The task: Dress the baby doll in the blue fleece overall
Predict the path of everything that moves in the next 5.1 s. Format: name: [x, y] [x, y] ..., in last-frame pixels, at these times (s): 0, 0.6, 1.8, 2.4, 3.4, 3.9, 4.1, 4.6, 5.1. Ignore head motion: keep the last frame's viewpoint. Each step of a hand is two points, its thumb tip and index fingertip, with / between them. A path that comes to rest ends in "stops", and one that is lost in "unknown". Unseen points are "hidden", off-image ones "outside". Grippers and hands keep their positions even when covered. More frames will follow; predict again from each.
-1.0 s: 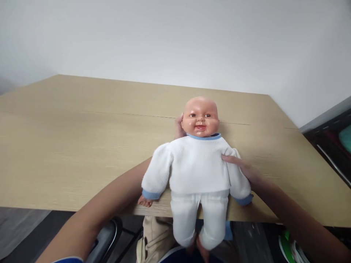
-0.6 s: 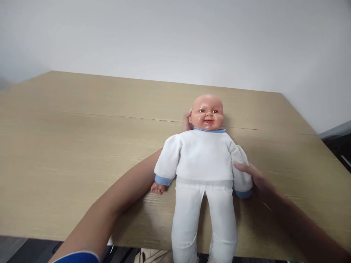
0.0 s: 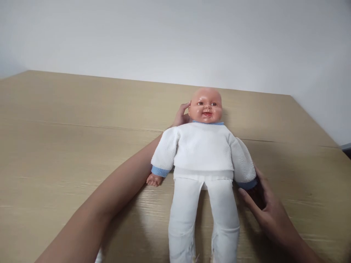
blue fleece overall: hidden hidden [204, 187] hidden hidden hidden hidden hidden [217, 246]
right hand: [240, 189]/[247, 166] [241, 192]/[244, 170] [242, 186]/[242, 167] [240, 186]/[251, 156] outside/[238, 262] unknown

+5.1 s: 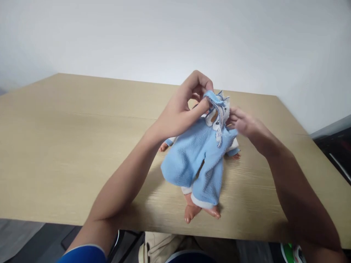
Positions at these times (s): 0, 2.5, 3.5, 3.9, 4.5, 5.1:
blue fleece overall: [202, 150] [207, 145] [216, 153] [224, 155] [220, 140] [223, 167]
left hand: [224, 98]/[211, 98] [216, 112]/[214, 104] [209, 141]/[206, 132] unknown
right hand: [231, 123]/[214, 116] [223, 144]/[223, 127] [226, 168]/[207, 148] [230, 157]/[214, 142] [231, 151]/[215, 146] [230, 196]/[207, 165]

